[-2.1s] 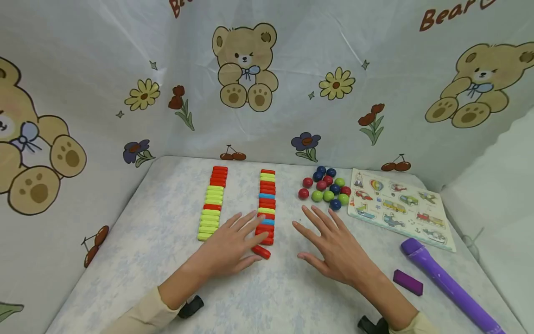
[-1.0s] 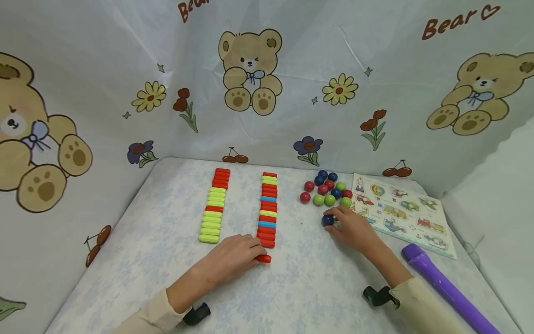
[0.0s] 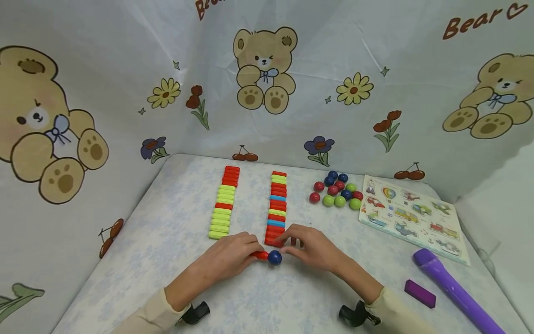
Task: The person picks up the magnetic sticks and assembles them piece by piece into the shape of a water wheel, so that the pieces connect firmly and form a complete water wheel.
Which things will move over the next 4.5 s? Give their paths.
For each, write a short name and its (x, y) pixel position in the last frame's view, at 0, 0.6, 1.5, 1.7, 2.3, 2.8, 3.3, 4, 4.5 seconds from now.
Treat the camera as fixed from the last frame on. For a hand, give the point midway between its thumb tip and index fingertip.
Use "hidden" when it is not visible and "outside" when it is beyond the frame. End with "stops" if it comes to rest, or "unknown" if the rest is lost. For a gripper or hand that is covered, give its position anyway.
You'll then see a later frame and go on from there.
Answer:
red magnetic stick: (273, 242) (274, 249) (270, 254) (270, 254) (266, 254) (264, 250) (263, 248) (257, 245) hidden
red magnetic stick: (274, 236) (274, 236) (274, 236) (272, 235) (274, 239) (284, 249) (279, 256) (276, 254) (271, 250)
red magnetic stick: (275, 229) (275, 229) (275, 229) (275, 229) (275, 229) (275, 229) (275, 229) (275, 230) (288, 241)
dark blue ball: (275, 258) (265, 269) stops
left hand: (262, 260) (259, 262) (265, 271) (269, 275) (268, 277) (269, 273) stops
right hand: (281, 250) (276, 253) (277, 248) (280, 244) (280, 243) (290, 252) (285, 258) (281, 238) (290, 244)

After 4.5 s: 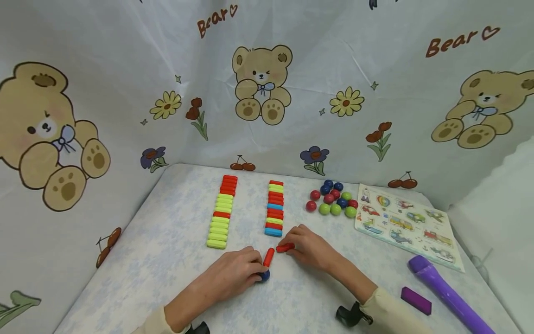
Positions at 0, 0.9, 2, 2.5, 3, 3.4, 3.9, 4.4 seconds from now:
red magnetic stick: hidden hidden (255, 289) (257, 289) (259, 289) (265, 291) (268, 290) (270, 284)
red magnetic stick: (285, 248) (279, 261) (267, 255) (266, 254) (264, 253) (259, 253) hidden hidden
light blue magnetic stick: (273, 232) (273, 232) (284, 245) (281, 258) (278, 261) (273, 257) (270, 255) (270, 250)
red magnetic stick: (274, 226) (274, 226) (274, 226) (274, 226) (274, 226) (274, 226) (281, 233) (289, 250)
right hand: (287, 251) (281, 267) (286, 249) (284, 263) (280, 266) (282, 243) (286, 239) (293, 255)

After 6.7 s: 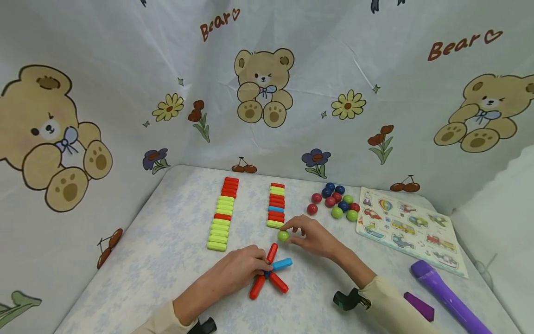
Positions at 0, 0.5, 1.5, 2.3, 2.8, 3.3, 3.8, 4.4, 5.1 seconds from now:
red magnetic stick: (257, 287) (257, 287) (264, 290) (268, 291) (269, 290) (277, 292) (280, 291) (281, 289) (288, 284)
red magnetic stick: hidden hidden hidden (252, 283) (253, 281) (259, 288) (264, 292) (263, 290) (273, 292)
light blue magnetic stick: (282, 264) (282, 265) (279, 259) (279, 256) (279, 256) (279, 259) (278, 258) (279, 256) (276, 254)
red magnetic stick: (279, 283) (278, 283) (282, 276) (283, 274) (285, 275) (288, 271) (288, 269) (287, 267) (288, 262)
green ball: (283, 237) (279, 239) (268, 238) (265, 239) (265, 239) (259, 240) (254, 242) (254, 241) hidden
red ball: (312, 209) (312, 209) (315, 212) (289, 245) (289, 245) (287, 245) (285, 245) (285, 243) (279, 241)
green ball: (337, 212) (337, 212) (337, 212) (337, 212) (337, 212) (337, 215) (336, 218) (308, 256) (300, 253)
right hand: (287, 237) (283, 241) (318, 214) (295, 246) (294, 247) (327, 218) (337, 218) (310, 258) (301, 255)

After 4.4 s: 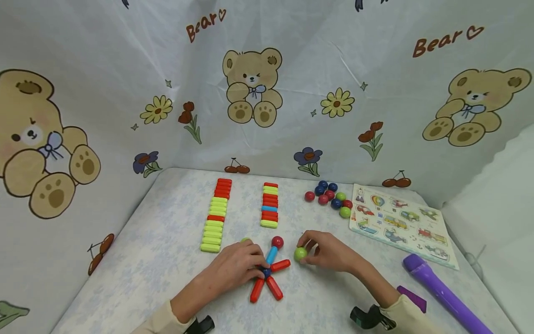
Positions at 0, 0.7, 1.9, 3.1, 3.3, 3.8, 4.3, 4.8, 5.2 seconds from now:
red magnetic stick: (275, 288) (281, 283) (287, 278) (285, 270) (284, 269) (284, 270) (282, 261) stops
red magnetic stick: (257, 289) (267, 292) (279, 293) (280, 287) (279, 286) (277, 286) (280, 279) stops
red magnetic stick: hidden (250, 281) (260, 290) (262, 289) (260, 289) (259, 288) (263, 286) (268, 287) (269, 288)
light blue magnetic stick: (272, 255) (270, 253) (264, 268) hidden hidden hidden (258, 264) stops
red magnetic stick: (280, 265) (281, 261) (278, 258) (273, 254) (273, 254) (273, 253) (269, 249) hidden hidden
green ball: (246, 241) hidden hidden hidden hidden hidden hidden (237, 289) (238, 294)
green ball: (300, 254) (292, 251) (283, 245) (276, 241) (277, 241) (279, 240) (271, 236) (265, 236) (262, 237)
green ball: (345, 212) (345, 212) (345, 212) (313, 237) (306, 252) (300, 268) (297, 257) (294, 250) (291, 249)
right hand: (303, 256) (294, 254) (301, 232) (315, 238) (307, 253) (301, 272) (298, 260) (297, 253) (322, 220)

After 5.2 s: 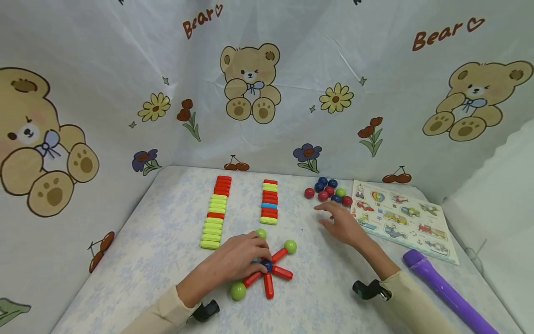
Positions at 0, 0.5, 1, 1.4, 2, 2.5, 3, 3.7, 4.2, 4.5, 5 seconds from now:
red magnetic stick: (279, 255) (280, 255) (279, 251) (281, 249) (279, 249) (275, 246) (268, 246) stops
red magnetic stick: (282, 273) (282, 272) (286, 267) (286, 266) (286, 266) (285, 260) (282, 255) stops
red magnetic stick: (269, 285) (269, 285) (275, 283) (277, 281) (276, 281) (279, 278) (281, 275) stops
red magnetic stick: (253, 277) (253, 279) (258, 279) (260, 277) (259, 277) (263, 280) (266, 282) stops
light blue magnetic stick: (258, 261) hidden hidden hidden hidden (253, 271) (252, 273) hidden hidden hidden hidden
green ball: (238, 290) (239, 291) (247, 294) (249, 293) (248, 293) (257, 300) (265, 304) stops
green ball: (290, 246) (290, 246) (288, 240) (289, 239) (287, 238) (279, 234) (269, 233) stops
dark blue ball: (336, 199) (334, 205) (319, 228) (309, 253) (303, 268) (299, 257) (294, 248) stops
red ball: (347, 201) (347, 201) (347, 201) (347, 201) (347, 201) (347, 201) (347, 201) (345, 201) (344, 211) (329, 233) (300, 281)
right hand: (321, 216) (335, 205) (320, 229) (310, 257) (305, 271) (301, 258) (297, 251) (342, 206) (345, 210) (329, 235) (301, 285)

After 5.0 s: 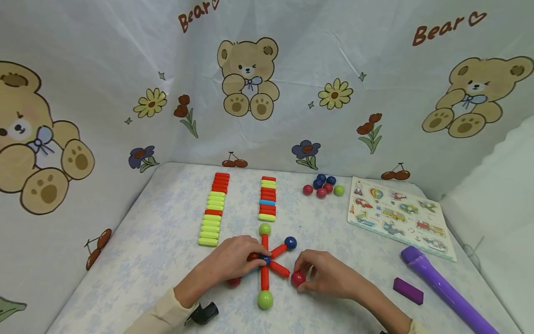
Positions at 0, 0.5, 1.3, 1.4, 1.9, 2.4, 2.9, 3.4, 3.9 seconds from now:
red magnetic stick: (265, 241) (265, 241) (265, 241) (265, 241) (265, 241) (265, 241) (267, 247) (269, 248) (276, 246)
red magnetic stick: (279, 250) (279, 250) (279, 250) (279, 250) (279, 250) (279, 250) (277, 257) (278, 260) (284, 261)
red magnetic stick: (279, 269) (279, 269) (279, 269) (279, 269) (279, 269) (279, 269) (277, 277) stops
red magnetic stick: hidden hidden (250, 259) (250, 259) (250, 259) (250, 259) (252, 257) (254, 256) (260, 249)
green ball: (264, 300) (264, 300) (264, 300) (264, 300) (264, 300) (264, 300) (258, 303) (251, 302) (250, 294)
red ball: (234, 281) (234, 281) (234, 281) (234, 281) (234, 281) (234, 281) (229, 280) (227, 273) (233, 263)
green ball: hidden hidden (233, 256) (233, 256) (233, 256) (233, 256) (240, 249) (247, 242) (253, 235)
green ball: (264, 229) (264, 229) (264, 229) (264, 229) (264, 229) (264, 229) (269, 233) (272, 236) (281, 235)
dark blue ball: (290, 243) (290, 243) (291, 244) (291, 244) (290, 243) (290, 244) (290, 249) (293, 257) (300, 260)
red ball: (298, 278) (297, 281) (297, 282) (297, 282) (297, 282) (297, 282) (290, 291) (286, 298) (285, 299)
yellow-green magnetic stick: (208, 242) (208, 242) (209, 241) (209, 242) (229, 236) (246, 235) (256, 237) (262, 237) (268, 235)
left hand: (271, 263) (272, 265) (216, 247) (214, 248) (235, 241) (252, 240) (263, 241) (265, 238) (221, 237)
right hand: (299, 282) (298, 282) (293, 244) (293, 244) (293, 245) (294, 245) (292, 250) (279, 244) (286, 242)

